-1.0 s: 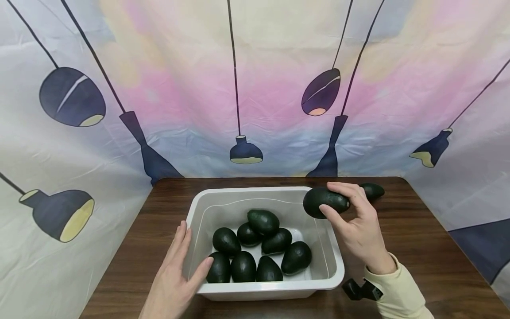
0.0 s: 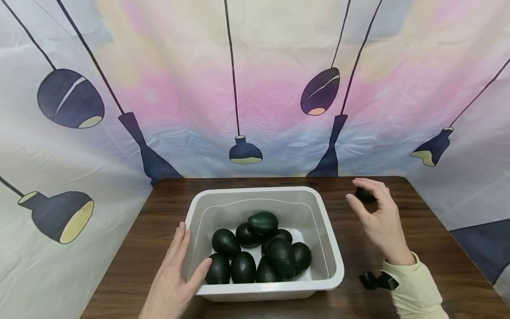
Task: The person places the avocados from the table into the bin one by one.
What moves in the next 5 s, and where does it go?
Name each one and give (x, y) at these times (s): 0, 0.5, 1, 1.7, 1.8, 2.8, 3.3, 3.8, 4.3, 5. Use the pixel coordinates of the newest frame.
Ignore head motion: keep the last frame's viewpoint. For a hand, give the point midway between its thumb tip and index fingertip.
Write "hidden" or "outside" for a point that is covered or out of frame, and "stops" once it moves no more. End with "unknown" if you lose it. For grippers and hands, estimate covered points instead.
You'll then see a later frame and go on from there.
dark green avocado: (369, 193) (369, 193) (369, 193) (369, 186) (369, 182) (369, 171) (369, 171) (367, 172) (356, 177) (335, 185)
right hand: (346, 191) (378, 183) (367, 185) (364, 183) (365, 179) (368, 168) (371, 168) (371, 170) (359, 175) (337, 181)

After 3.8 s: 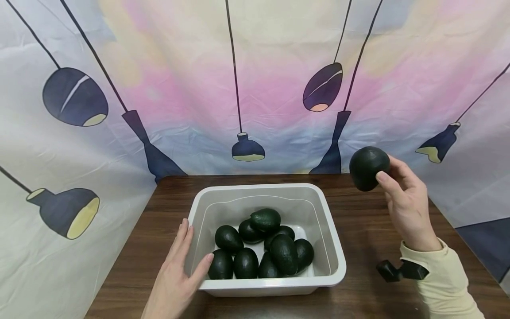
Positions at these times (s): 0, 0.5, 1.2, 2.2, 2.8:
dark green avocado: (369, 168) (358, 173) (337, 182) (296, 224) (296, 224)
right hand: (373, 166) (361, 172) (339, 178) (314, 188) unknown

